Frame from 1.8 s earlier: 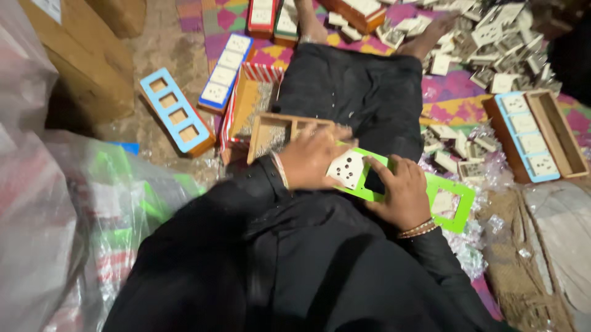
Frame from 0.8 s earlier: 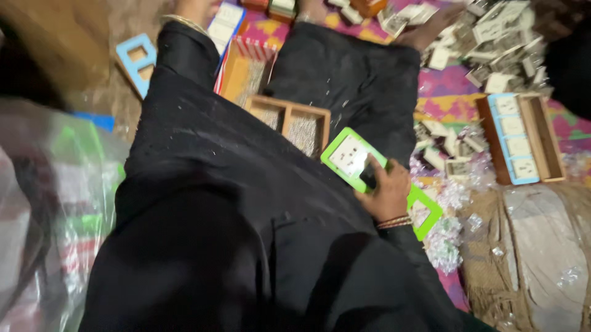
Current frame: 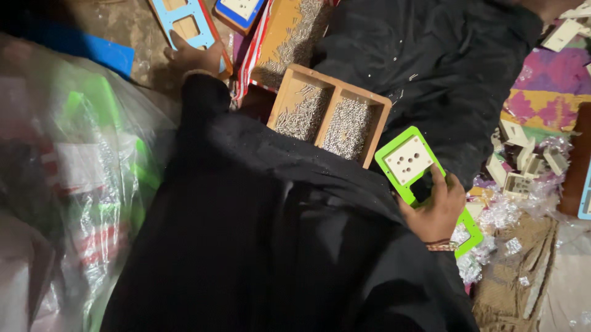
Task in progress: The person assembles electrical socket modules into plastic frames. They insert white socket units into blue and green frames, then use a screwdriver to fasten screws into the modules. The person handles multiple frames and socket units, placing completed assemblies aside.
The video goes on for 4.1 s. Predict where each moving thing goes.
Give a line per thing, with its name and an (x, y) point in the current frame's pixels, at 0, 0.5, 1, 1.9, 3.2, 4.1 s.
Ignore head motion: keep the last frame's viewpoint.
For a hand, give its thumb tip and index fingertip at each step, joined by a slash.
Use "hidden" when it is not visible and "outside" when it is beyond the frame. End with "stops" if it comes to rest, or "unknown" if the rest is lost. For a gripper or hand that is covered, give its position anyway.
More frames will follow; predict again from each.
green frame with white socket: (429, 191) (431, 190) (442, 213) (448, 219) (444, 208) (449, 206)
dark blue socket box: (238, 9) outside outside outside stops
left hand: (219, 42)/(168, 29) (246, 6)/outside outside (429, 173)/(467, 137) (441, 217)/(468, 133) (340, 111)/(322, 68)
right hand: (399, 194)/(435, 166) (400, 195)/(433, 165) (405, 213)/(440, 184) (412, 212)/(450, 188) (407, 204)/(447, 181) (410, 202)/(451, 181)

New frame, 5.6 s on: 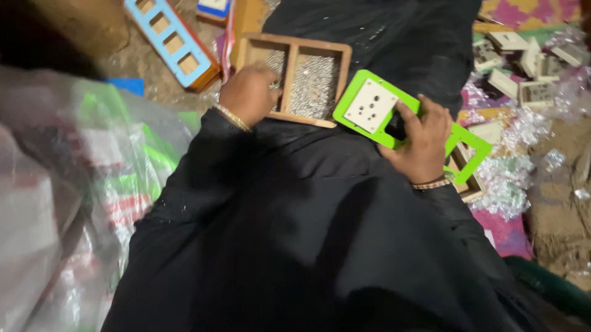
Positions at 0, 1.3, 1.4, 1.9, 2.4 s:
green frame with white socket: (412, 126) (426, 97) (427, 92) (434, 44) (416, 41)
wooden tray of screws: (290, 80) (289, 103) (298, 113) stops
left hand: (274, 85)/(271, 78) (322, 115)/(346, 40) (341, 117)/(381, 49) (362, 93)/(377, 29) (354, 90)/(369, 21)
right hand: (379, 141)/(399, 102) (391, 120)/(402, 68) (388, 118)/(396, 63) (548, 85)/outside (577, 144)/outside

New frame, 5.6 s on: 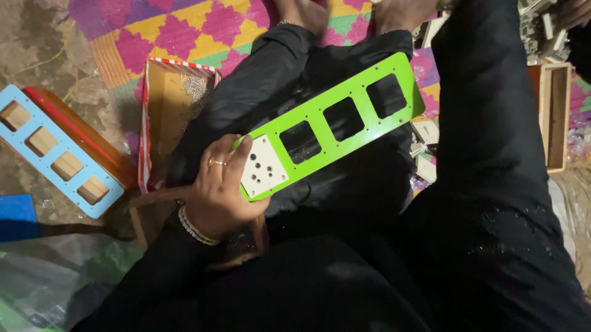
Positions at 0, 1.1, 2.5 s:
green frame with white socket: (328, 126) (322, 110) (175, 193)
left hand: (265, 186)/(246, 137) (269, 166)/(247, 109) (162, 222)/(54, 204)
right hand: (416, 21)/outside outside (261, 241)/(268, 200)

